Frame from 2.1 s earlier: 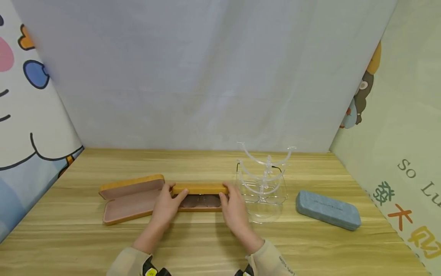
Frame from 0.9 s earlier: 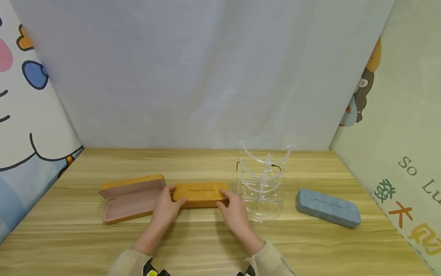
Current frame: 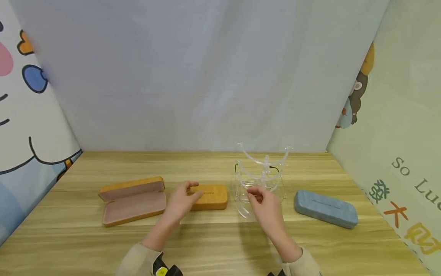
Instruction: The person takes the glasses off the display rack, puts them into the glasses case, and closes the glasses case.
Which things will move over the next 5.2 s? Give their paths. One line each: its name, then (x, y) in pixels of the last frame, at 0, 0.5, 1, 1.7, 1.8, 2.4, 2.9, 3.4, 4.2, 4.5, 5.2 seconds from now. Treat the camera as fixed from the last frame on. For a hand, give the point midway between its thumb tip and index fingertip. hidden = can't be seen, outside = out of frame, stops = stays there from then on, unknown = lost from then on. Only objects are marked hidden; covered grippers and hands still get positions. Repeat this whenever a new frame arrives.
thin metal-framed glasses: (260, 188) (260, 188) (260, 188) (259, 192) (259, 192) (260, 190) (261, 187) (261, 184) (261, 183) (255, 182) (228, 179)
left hand: (201, 184) (227, 189) (236, 185) (236, 190) (236, 190) (235, 186) (234, 180) (231, 174) (228, 174) (222, 173) (198, 170)
right hand: (243, 190) (262, 189) (271, 186) (273, 189) (273, 190) (278, 187) (280, 182) (282, 180) (283, 178) (278, 176) (253, 175)

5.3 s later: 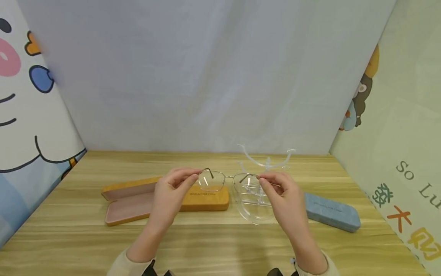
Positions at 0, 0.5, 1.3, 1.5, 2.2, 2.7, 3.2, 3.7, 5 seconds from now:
thin metal-framed glasses: (229, 180) (221, 176) (218, 179) (217, 179) (201, 184) (188, 189) (170, 193) (154, 197) (138, 204)
left hand: (199, 171) (192, 169) (190, 172) (190, 172) (177, 176) (163, 181) (146, 188) (132, 191) (117, 200)
right hand: (253, 176) (245, 171) (240, 171) (239, 171) (226, 177) (211, 181) (194, 184) (180, 187) (164, 198)

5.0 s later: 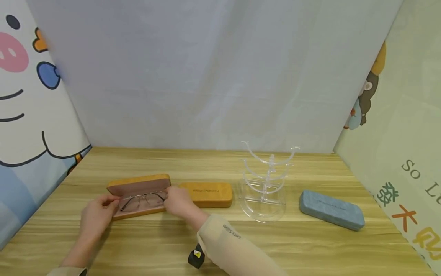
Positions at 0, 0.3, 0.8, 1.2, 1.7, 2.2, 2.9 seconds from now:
left hand: (122, 196) (121, 197) (117, 194) (117, 181) (116, 184) (115, 186) (117, 188)
right hand: (168, 194) (166, 202) (166, 190) (166, 182) (162, 180) (163, 183) (162, 187)

